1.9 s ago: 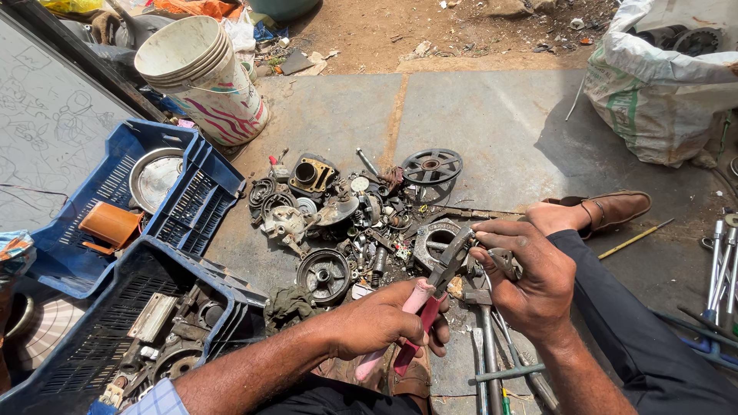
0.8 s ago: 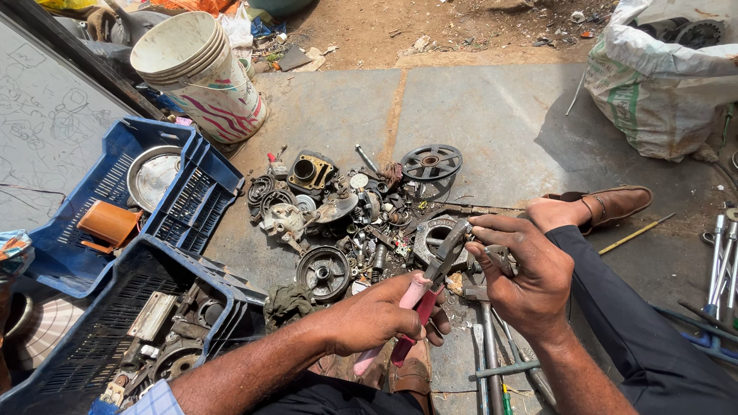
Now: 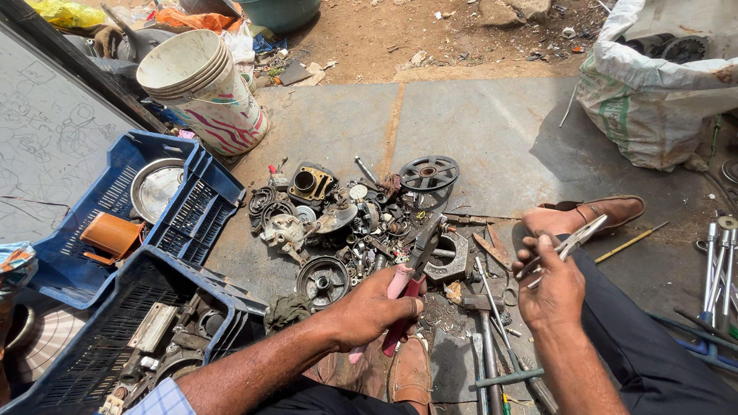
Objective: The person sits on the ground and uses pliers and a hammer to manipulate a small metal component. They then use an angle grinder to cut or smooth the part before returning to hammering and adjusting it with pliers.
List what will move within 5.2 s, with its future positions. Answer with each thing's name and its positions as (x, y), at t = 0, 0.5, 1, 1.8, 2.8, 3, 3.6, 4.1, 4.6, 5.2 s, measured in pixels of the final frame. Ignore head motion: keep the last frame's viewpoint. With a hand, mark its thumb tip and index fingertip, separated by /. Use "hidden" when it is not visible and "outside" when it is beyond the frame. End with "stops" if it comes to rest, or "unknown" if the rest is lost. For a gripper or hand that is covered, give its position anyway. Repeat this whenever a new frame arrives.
pink and red handled pliers: (407, 278) (402, 274) (396, 271) (372, 275) (361, 281) (362, 281) (368, 275) (388, 251) (419, 273) (432, 293)
bare steel long-nose pliers: (563, 249) (478, 297) (456, 288) (438, 337) (437, 344) (435, 342) (430, 334) (435, 271) (476, 218) (513, 234)
small metal component: (442, 219) (442, 221) (453, 237) (432, 315) (424, 329) (424, 329) (426, 316) (426, 246) (445, 210) (464, 256)
left hand: (419, 305)/(418, 297) (404, 293)/(399, 272) (399, 284)/(393, 252) (377, 272)/(372, 245) (365, 268)/(362, 252) (366, 263)/(363, 251) (377, 259)/(367, 244) (400, 259)/(389, 226) (432, 299)/(432, 273) (439, 332)/(454, 301)
right hand: (543, 238)/(539, 233) (471, 314)/(457, 309) (451, 326)/(431, 308) (453, 375)/(443, 346) (446, 382)/(441, 339) (443, 376)/(443, 340) (429, 367)/(413, 346) (419, 282)/(416, 261) (489, 217)/(492, 196) (526, 192)/(536, 192)

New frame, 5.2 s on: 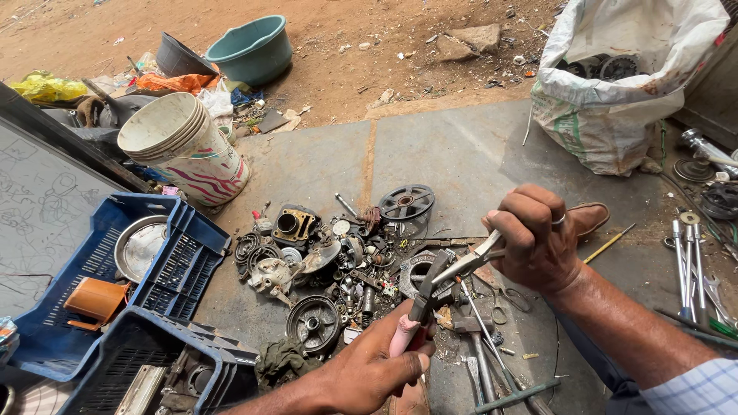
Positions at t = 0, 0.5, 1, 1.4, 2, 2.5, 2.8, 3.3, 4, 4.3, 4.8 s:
pink and red handled pliers: (412, 323) (408, 323) (395, 314) (400, 319) (385, 294) (392, 310) (397, 313) (396, 314) (394, 313) (388, 307) (376, 301)
bare steel long-nose pliers: (479, 256) (476, 258) (483, 288) (457, 294) (490, 283) (478, 261) (467, 278) (458, 282) (452, 276) (454, 269) (430, 304)
small metal component: (436, 282) (432, 290) (428, 278) (432, 276) (411, 242) (430, 260) (429, 262) (427, 261) (423, 258) (416, 251) (410, 255)
left hand: (422, 361)/(434, 328) (410, 361)/(418, 345) (400, 354)/(406, 331) (400, 362)/(405, 338) (389, 326)/(388, 308) (389, 336)/(381, 306) (396, 351)/(403, 324) (396, 351)/(402, 328) (400, 349)/(402, 327) (389, 340)/(398, 322) (383, 314)/(377, 295)
right hand: (485, 215)/(491, 215) (480, 223)/(494, 213) (434, 288)/(447, 262) (438, 281)/(440, 264) (458, 287)/(449, 274) (437, 271)/(438, 263) (438, 271)/(438, 260) (432, 271)/(433, 260) (428, 268)/(428, 261) (435, 268)/(431, 257) (425, 327)/(410, 326)

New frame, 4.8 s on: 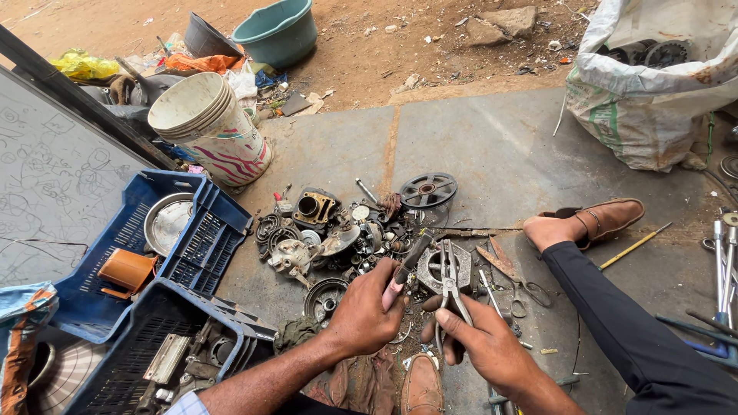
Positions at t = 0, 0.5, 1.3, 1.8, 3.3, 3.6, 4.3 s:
pink and red handled pliers: (394, 286) (387, 283) (376, 288) (376, 289) (403, 289) (386, 282) (377, 285)
bare steel long-nose pliers: (449, 292) (446, 305) (437, 321) (439, 327) (446, 270) (444, 304) (443, 318)
small metal component: (431, 242) (439, 264) (429, 297) (429, 298) (432, 244) (431, 270) (430, 292)
left hand: (401, 299)/(396, 280) (391, 296)/(392, 267) (378, 290)/(381, 260) (384, 294)/(381, 259) (400, 309)/(411, 279) (383, 299)/(389, 261) (373, 289)/(378, 256)
right hand: (443, 314)/(427, 313) (446, 339)/(421, 322) (442, 358)/(425, 359) (446, 365)/(426, 371) (432, 278)/(432, 262) (448, 331)/(428, 325) (449, 346)/(436, 360)

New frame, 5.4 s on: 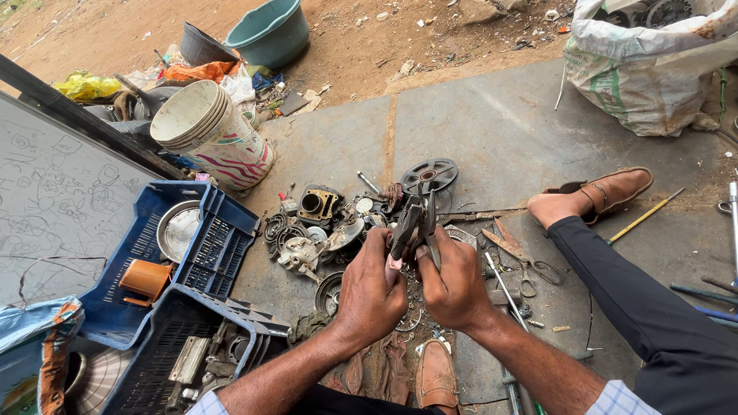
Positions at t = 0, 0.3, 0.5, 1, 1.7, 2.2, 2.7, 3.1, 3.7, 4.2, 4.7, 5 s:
pink and red handled pliers: (394, 258) (397, 263) (394, 261) (378, 258) (393, 255) (410, 280) (427, 295) (414, 293) (393, 283) (387, 285) stops
bare steel long-nose pliers: (430, 233) (433, 224) (432, 226) (428, 258) (430, 237) (453, 219) (490, 230) (471, 268) (458, 303) (452, 316) (453, 322) (454, 316)
small metal component: (423, 203) (423, 201) (420, 203) (419, 230) (421, 208) (420, 221) (452, 245) (456, 245) (447, 263) (442, 282) (442, 295) (443, 286)
left hand: (396, 270)/(394, 238) (395, 276)/(395, 245) (394, 274)/(393, 247) (381, 272)/(375, 240) (391, 269)/(386, 239) (421, 312)/(431, 290) (429, 333)/(444, 316) (409, 312)/(412, 289) (387, 302)/(393, 262) (382, 297)/(390, 257) stops
right hand: (425, 250)/(414, 243) (429, 229)/(431, 217) (420, 237)/(423, 227) (424, 290)/(408, 289) (419, 260)/(410, 256) (460, 206)/(463, 197) (496, 208)/(495, 192) (457, 287)/(445, 276) (458, 339)/(428, 323) (454, 356)/(421, 340) (458, 365)/(430, 358) (454, 351)/(435, 338)

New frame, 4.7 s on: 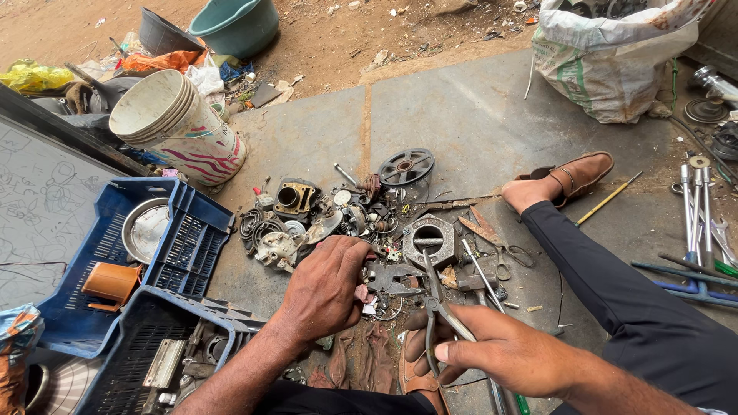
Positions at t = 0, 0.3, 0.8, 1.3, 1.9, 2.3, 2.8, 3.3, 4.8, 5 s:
pink and red handled pliers: (367, 279) (368, 275) (391, 265) (413, 288) (407, 283) (399, 283) (397, 285) (372, 280) (314, 243) (381, 269)
bare steel long-nose pliers: (435, 308) (435, 302) (424, 227) (464, 219) (485, 230) (463, 248) (462, 259) (444, 316) (543, 197) (492, 232)
small metal component: (423, 281) (423, 273) (410, 204) (436, 248) (432, 233) (423, 230) (451, 254) (432, 281) (297, 185) (397, 210)
left hand: (361, 287)/(366, 245) (362, 288)/(365, 246) (392, 280)/(393, 247) (411, 328)/(430, 309) (409, 318)/(426, 299) (400, 322)/(417, 297) (392, 307)/(400, 269) (366, 289)/(377, 247) (335, 263)/(331, 243) (383, 307)/(397, 279)
right hand: (441, 349)/(413, 344) (436, 335)/(417, 325) (424, 237)/(427, 222) (473, 179)/(473, 177) (475, 224)/(493, 209) (449, 262)/(451, 254) (444, 284)/(435, 259) (449, 349)/(423, 322) (517, 194)/(517, 197) (478, 241)/(485, 237)

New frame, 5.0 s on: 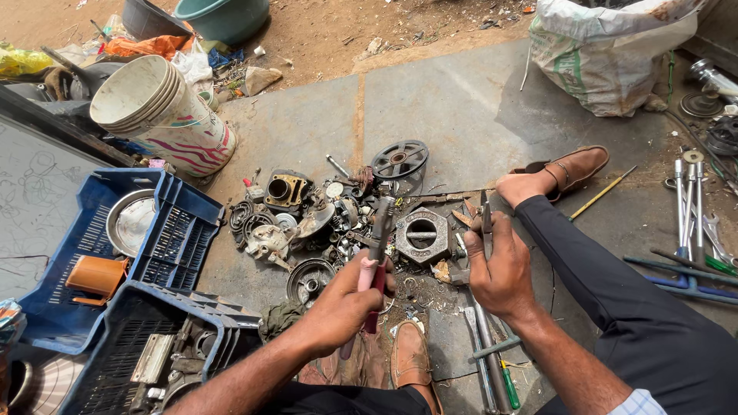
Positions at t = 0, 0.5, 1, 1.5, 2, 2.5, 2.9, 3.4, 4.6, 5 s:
pink and red handled pliers: (372, 264) (413, 285) (417, 291) (420, 317) (411, 288) (388, 271) (393, 277) (401, 278) stops
bare steel long-nose pliers: (485, 227) (465, 235) (468, 235) (482, 249) (490, 234) (445, 274) (478, 224) (489, 229) (480, 270) (475, 274)
small metal component: (390, 204) (434, 232) (436, 238) (443, 280) (452, 231) (435, 235) (441, 235) (436, 232) stops
left hand: (375, 303)/(389, 274) (404, 329)/(428, 310) (418, 333)/(433, 305) (428, 338)/(432, 340) (430, 307)/(425, 293) (391, 279)/(387, 255) (395, 284)/(392, 264) (406, 298)/(403, 259) (412, 315)/(418, 274) (414, 312)/(414, 279)
right hand: (471, 237)/(479, 232) (472, 227)/(477, 214) (475, 220)/(478, 216) (481, 216)/(491, 217) (472, 225)/(475, 210) (433, 298)/(418, 284) (450, 241)/(443, 238) (447, 236)/(439, 237) (431, 243)/(441, 242) (434, 244)/(442, 243)

